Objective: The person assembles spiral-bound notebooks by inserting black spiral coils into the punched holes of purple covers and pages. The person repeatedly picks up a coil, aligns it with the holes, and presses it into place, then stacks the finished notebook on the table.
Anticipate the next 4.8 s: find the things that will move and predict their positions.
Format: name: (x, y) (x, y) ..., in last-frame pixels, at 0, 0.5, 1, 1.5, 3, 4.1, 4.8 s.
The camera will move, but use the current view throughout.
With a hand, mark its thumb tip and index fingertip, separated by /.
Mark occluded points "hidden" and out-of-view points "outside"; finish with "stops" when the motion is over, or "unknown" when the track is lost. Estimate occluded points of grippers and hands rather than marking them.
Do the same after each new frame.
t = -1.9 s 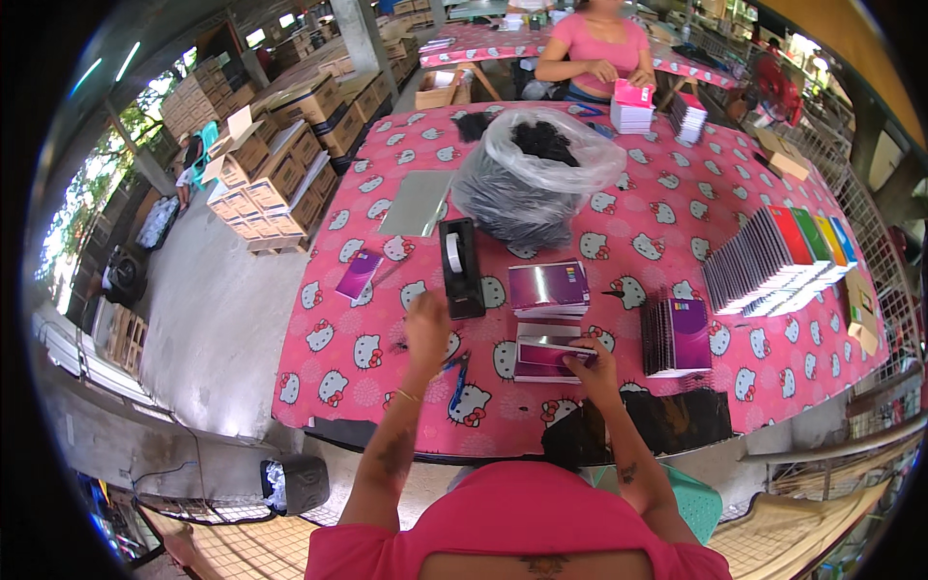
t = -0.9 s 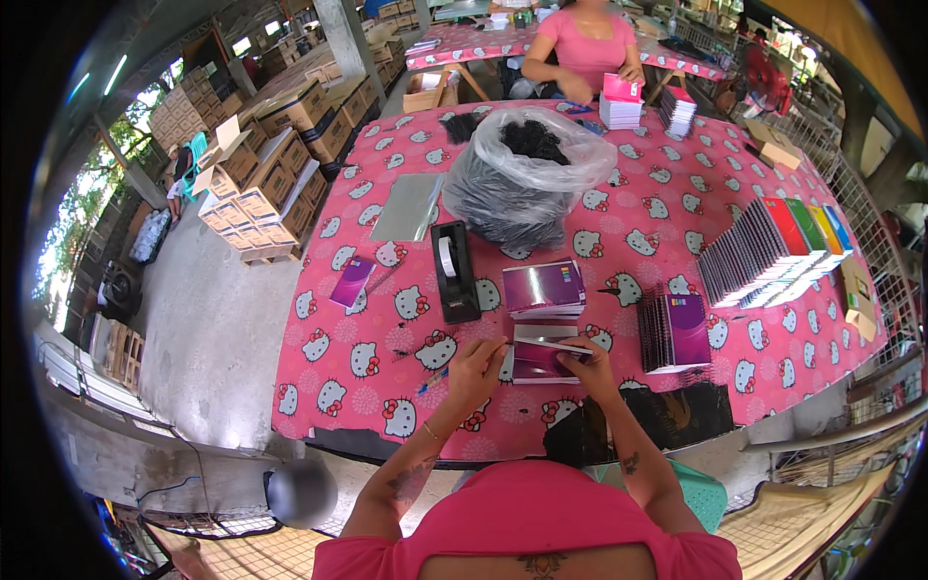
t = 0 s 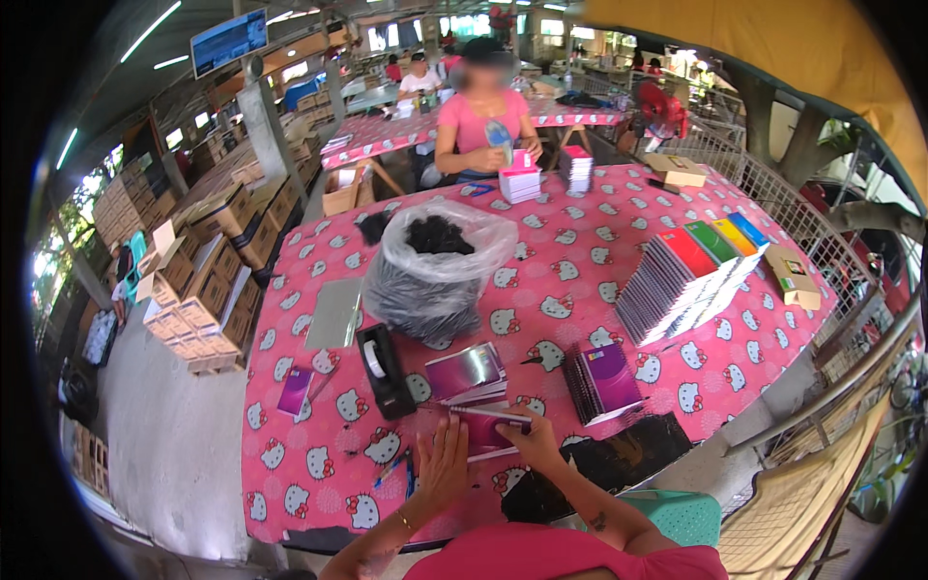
purple notebook: (486, 431) (494, 425) (496, 424) (493, 424) (614, 377) stops
purple notebook: hidden hidden hidden hidden (512, 438) (493, 431) (487, 432)
black spiral coil: (473, 412) (481, 404) (493, 405) (490, 410) hidden hidden hidden
left hand: (483, 448)/(456, 411) (492, 448)/(470, 406) (504, 443)/(477, 397) (518, 444)/(496, 396) (532, 409)/(542, 395) (481, 454)/(494, 431) (441, 439)/(438, 429)
right hand: (497, 428)/(499, 417) (496, 425)/(497, 412) (492, 432)/(490, 411) (495, 431)/(489, 403) (572, 411)/(588, 389) (520, 440)/(524, 406) (504, 435)/(497, 422)

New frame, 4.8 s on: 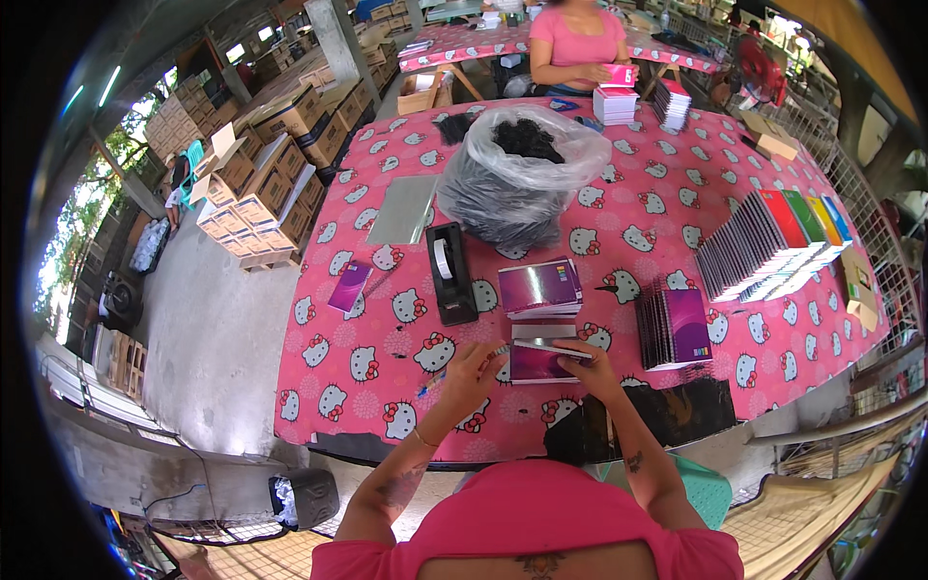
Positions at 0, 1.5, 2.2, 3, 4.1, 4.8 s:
purple notebook: (547, 357) (551, 357) (567, 352) (569, 344) (554, 342) (680, 320)
black spiral coil: (497, 349) (530, 334) (557, 325) (557, 327) (559, 348) hidden
left hand: (497, 356)/(495, 345) (536, 373)/(518, 327) (552, 365)/(544, 310) (584, 379)/(575, 319) (559, 354)/(558, 349) (674, 301)/(687, 278)
right hand: (560, 362)/(556, 347) (561, 359)/(558, 340) (563, 356)/(560, 330) (563, 358)/(570, 312) (585, 359)/(581, 351) (690, 331)/(702, 299)

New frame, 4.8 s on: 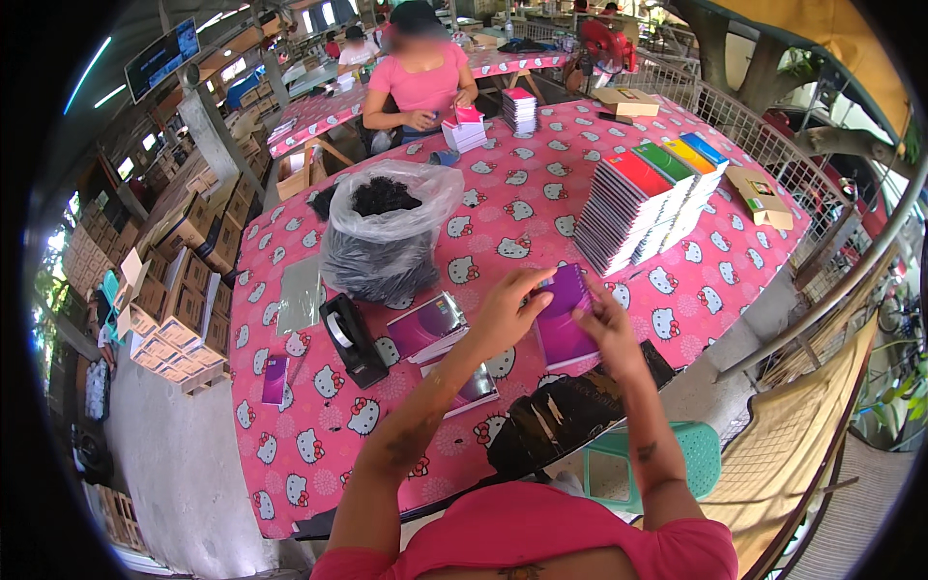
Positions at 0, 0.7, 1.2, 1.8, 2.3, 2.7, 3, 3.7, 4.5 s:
black spiral coil: hidden hidden hidden (312, 354) (417, 391) (420, 393) (424, 386) (439, 367) (450, 369)
left hand: (547, 293)/(552, 268) (463, 422)/(467, 400) (415, 373)/(413, 356) (334, 359)/(329, 350) (423, 398)/(419, 390) (426, 394)/(420, 382) (434, 393)/(430, 374) (447, 386)/(429, 355) (463, 390)/(427, 346)
right hand: (576, 314)/(580, 280) (524, 365)/(535, 319) (481, 392)/(481, 372) (487, 393)/(478, 380) (480, 390)/(471, 378) (480, 391)/(470, 379) (479, 392)/(470, 380) (480, 383)/(471, 366) (473, 386)/(465, 371)

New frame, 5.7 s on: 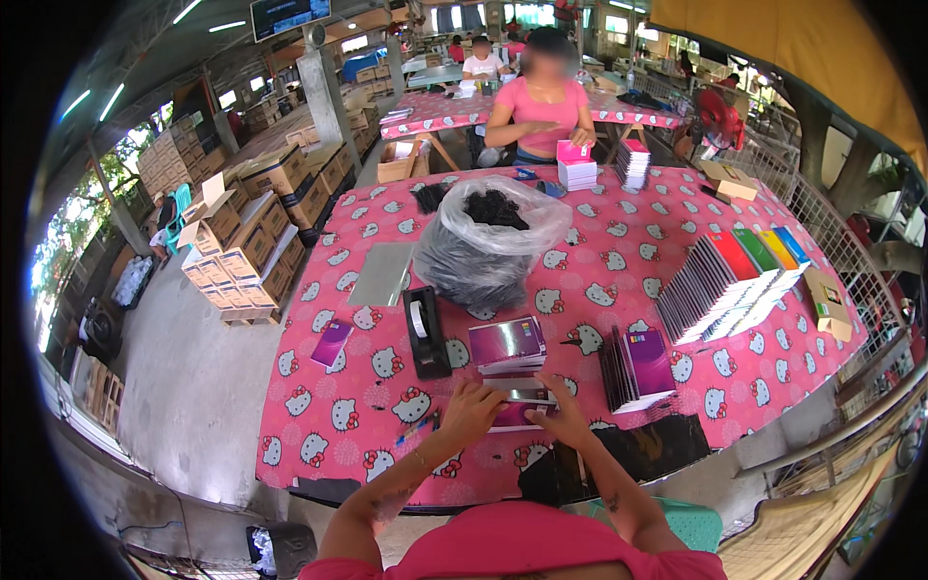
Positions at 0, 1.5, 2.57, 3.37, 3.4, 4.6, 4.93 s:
left hand: (505, 406)/(507, 394) (497, 415)/(502, 403) (534, 417)/(514, 377) (546, 431)/(530, 389) (545, 437)/(530, 395) (532, 401)/(534, 391) (531, 406)/(533, 393)
right hand: (530, 409)/(532, 383) (516, 413)/(515, 398) (526, 414)/(521, 399) (532, 423)/(524, 404) (531, 419)/(524, 401) (551, 403)/(549, 394) (548, 406)/(551, 400)

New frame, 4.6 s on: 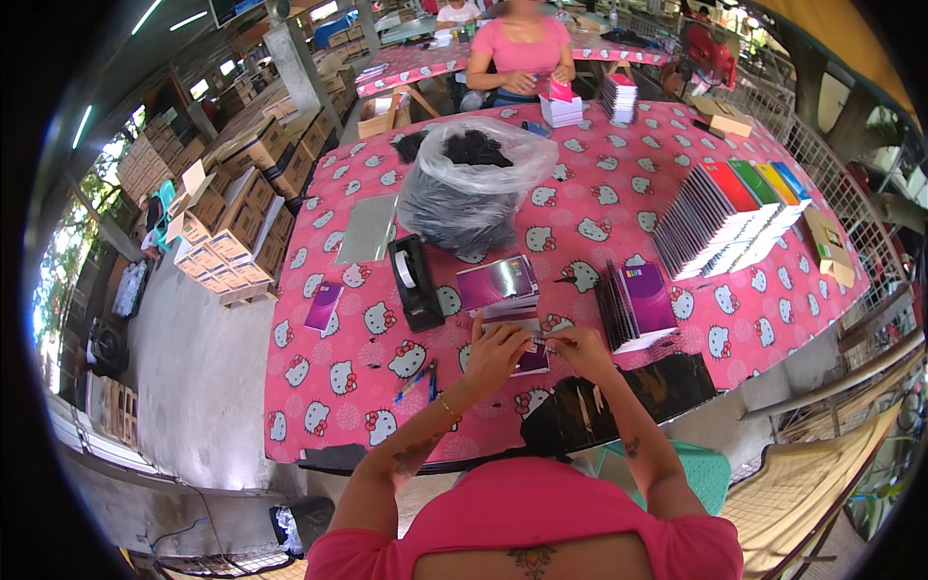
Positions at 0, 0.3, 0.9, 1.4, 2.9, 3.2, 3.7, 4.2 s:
purple notebook: (519, 341) (518, 343) (589, 303) (676, 261) (647, 299) stops
bunch of black spiral coils: (410, 146) (410, 146) (410, 146) (410, 146) (410, 146) (410, 146) (408, 144) (390, 153)
left hand: (528, 344)/(530, 334) (527, 350)/(528, 336) (592, 321)/(587, 300) (641, 278)/(650, 259) (401, 193)/(395, 184) (418, 176)/(410, 166) (418, 154)/(410, 156) (398, 162)/(386, 161)
right hand: (548, 345)/(546, 336) (545, 349)/(547, 342) (581, 344)/(595, 310) (672, 304)/(671, 280) (574, 400)/(581, 395) (571, 400)/(583, 398) stops

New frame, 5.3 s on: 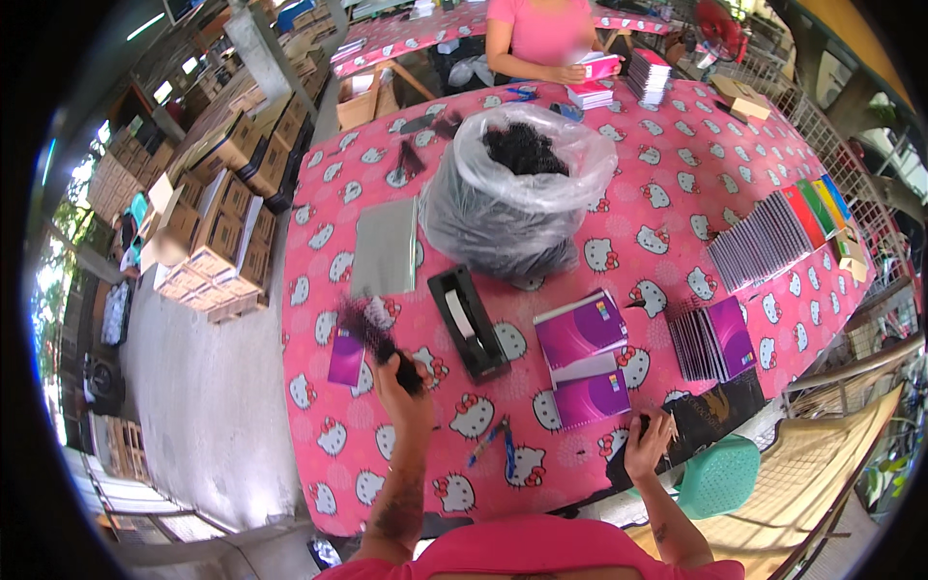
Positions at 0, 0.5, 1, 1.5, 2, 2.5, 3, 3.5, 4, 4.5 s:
purple notebook: (592, 397) (588, 397) (590, 397) (591, 389) (588, 389) (591, 392) (590, 392) (592, 392) (597, 361) (592, 390)
bunch of black spiral coils: (381, 345) (466, 410) (473, 409) (472, 413) (488, 425) (492, 480) stops
black spiral coil: hidden hidden hidden hidden hidden (529, 426) (518, 412) (506, 411) (548, 388) (544, 402)
left hand: (393, 357)/(395, 355) (469, 423)/(458, 411) (467, 417)/(466, 398) (466, 416)/(454, 397) (472, 423)/(462, 407) (539, 428)/(534, 411) (519, 417)/(515, 404) (517, 416)/(511, 403) (564, 395)/(560, 381) (555, 405)/(552, 394)
right hand: (637, 421)/(647, 412) (606, 417)/(594, 402) (614, 391)/(606, 382) (612, 383)/(613, 365) (602, 390)/(600, 378) (605, 390)/(597, 378) (604, 391)/(597, 379) (609, 391)/(601, 378) (614, 369)/(607, 353) (605, 390)/(598, 377)

